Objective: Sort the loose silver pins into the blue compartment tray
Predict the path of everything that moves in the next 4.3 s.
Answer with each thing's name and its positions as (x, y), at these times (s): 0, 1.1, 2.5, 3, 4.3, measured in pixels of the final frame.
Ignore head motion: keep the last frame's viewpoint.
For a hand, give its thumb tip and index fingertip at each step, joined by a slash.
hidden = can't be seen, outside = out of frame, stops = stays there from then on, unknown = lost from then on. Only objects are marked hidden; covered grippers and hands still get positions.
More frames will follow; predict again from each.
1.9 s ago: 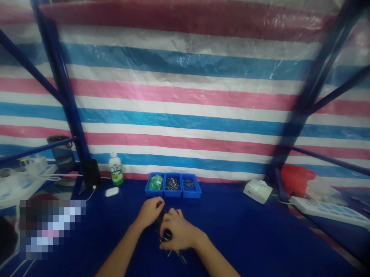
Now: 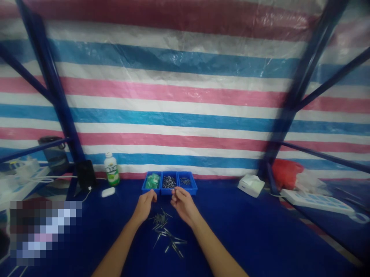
silver pin: (172, 190) (164, 213) hidden hidden hidden
silver pin: (157, 241) (157, 241) (157, 215) (166, 206) hidden
left hand: (154, 189)/(156, 201) (163, 205)/(164, 207) (159, 207)/(164, 207) (163, 203)/(164, 205) (161, 202)/(163, 204)
right hand: (176, 191)/(174, 189) (166, 212)/(168, 212) (158, 218)/(154, 214) (170, 200)/(169, 198) (168, 234)/(166, 225)

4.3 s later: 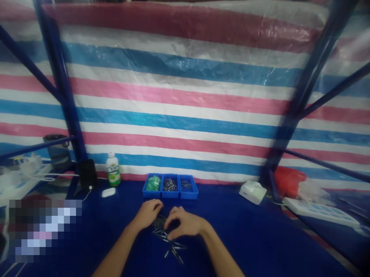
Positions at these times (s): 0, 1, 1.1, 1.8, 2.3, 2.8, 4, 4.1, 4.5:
silver pin: (166, 254) (164, 205) (165, 205) (165, 203) (163, 204) (172, 194) (168, 221) hidden hidden
right hand: (168, 238)/(166, 229) (166, 209)/(162, 206) (167, 206)/(164, 204) (167, 201)/(168, 201) (168, 206)/(161, 202) (177, 193)/(176, 190) (171, 221)/(170, 221) (172, 220)/(170, 221) (171, 234)/(166, 233)

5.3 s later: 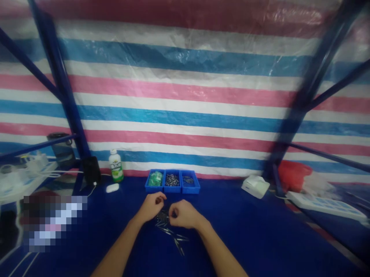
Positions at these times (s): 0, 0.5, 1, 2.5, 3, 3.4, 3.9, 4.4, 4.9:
silver pin: (169, 218) (171, 204) (172, 199) (174, 195) hidden hidden hidden hidden hidden
silver pin: (182, 240) (182, 240) (182, 240) (182, 240) (180, 238) (178, 229) (174, 203) (170, 200) (170, 196)
left hand: (162, 202)/(167, 201) (171, 206)/(172, 205) (169, 198)/(168, 199) (158, 186)/(161, 192) (162, 192)/(162, 197) (162, 192)/(162, 197) (167, 197)/(167, 200) (170, 202)/(170, 202) (167, 196)/(168, 200)
right hand: (173, 221)/(171, 219) (176, 208)/(173, 207) (175, 192)/(178, 203) (175, 194)/(175, 198) (183, 242)/(182, 237) (181, 233)/(181, 232) (172, 203)/(174, 204) (172, 200)/(170, 201) (175, 195)/(174, 195)

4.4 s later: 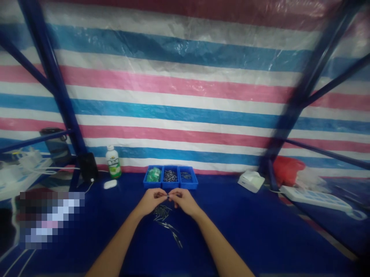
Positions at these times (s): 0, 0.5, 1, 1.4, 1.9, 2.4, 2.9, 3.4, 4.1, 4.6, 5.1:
silver pin: (168, 195) (168, 192) (169, 192) (168, 194) (176, 185) (171, 196) hidden hidden hidden hidden hidden
silver pin: hidden hidden hidden hidden hidden hidden (172, 224) (170, 204) (167, 194) stops
left hand: (168, 197)/(168, 197) (165, 192)/(166, 196) (166, 194)/(163, 197) (166, 194)/(162, 198) (154, 180)/(151, 192) (154, 179)/(152, 192) (157, 182)/(153, 193) (169, 198)/(169, 197) (166, 196)/(165, 194) stops
right hand: (170, 196)/(168, 196) (173, 190)/(172, 190) (174, 191)/(173, 192) (172, 192)/(172, 193) (179, 184)/(178, 189) (172, 195)/(176, 202) (178, 226)/(176, 226) (174, 209)/(172, 209) (170, 193)/(171, 199) (172, 190)/(171, 194) (174, 189)/(173, 188)

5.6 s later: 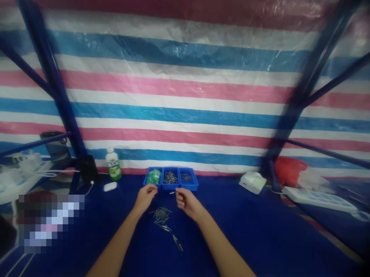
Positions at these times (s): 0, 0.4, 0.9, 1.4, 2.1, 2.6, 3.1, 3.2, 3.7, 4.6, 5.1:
silver pin: (172, 192) (165, 211) hidden hidden hidden hidden hidden hidden hidden hidden hidden
silver pin: hidden hidden (158, 228) (164, 200) (165, 196) (170, 193) (169, 198) (170, 198) (170, 195) (172, 194) hidden
left hand: (157, 191)/(157, 190) (157, 190)/(157, 189) (157, 191)/(158, 190) (160, 191)/(162, 190) (166, 194)/(165, 196) (159, 185)/(162, 188) (155, 182)/(158, 188) (157, 185)/(159, 189) (162, 195)/(164, 196) stops
right hand: (178, 186)/(178, 192) (166, 211)/(169, 212) (161, 233)/(162, 230) (167, 203)/(167, 205) (168, 196)/(166, 192) (173, 188)/(174, 196) (170, 197)/(170, 199) (171, 201)/(171, 199) (172, 197)/(169, 198) (173, 188)/(174, 195) (159, 230)/(160, 223)

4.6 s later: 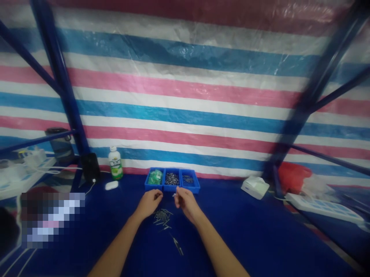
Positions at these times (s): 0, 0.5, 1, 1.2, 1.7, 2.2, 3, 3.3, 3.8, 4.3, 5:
silver pin: (166, 228) (162, 225) (158, 222) (163, 198) (179, 188) (177, 189) hidden hidden hidden hidden hidden
silver pin: (175, 241) (175, 241) (175, 241) (175, 241) (175, 241) (175, 241) (172, 236) (169, 234) (164, 226) (163, 204) (176, 195)
right hand: (175, 189)/(176, 196) (160, 230)/(161, 224) (160, 219)/(158, 221) (167, 202)/(161, 201) (185, 183)/(183, 184) (180, 184)/(178, 188) (170, 237)/(172, 235) (171, 235)/(169, 232) (168, 230)/(165, 229) (168, 206)/(162, 206) (176, 192)/(178, 201)

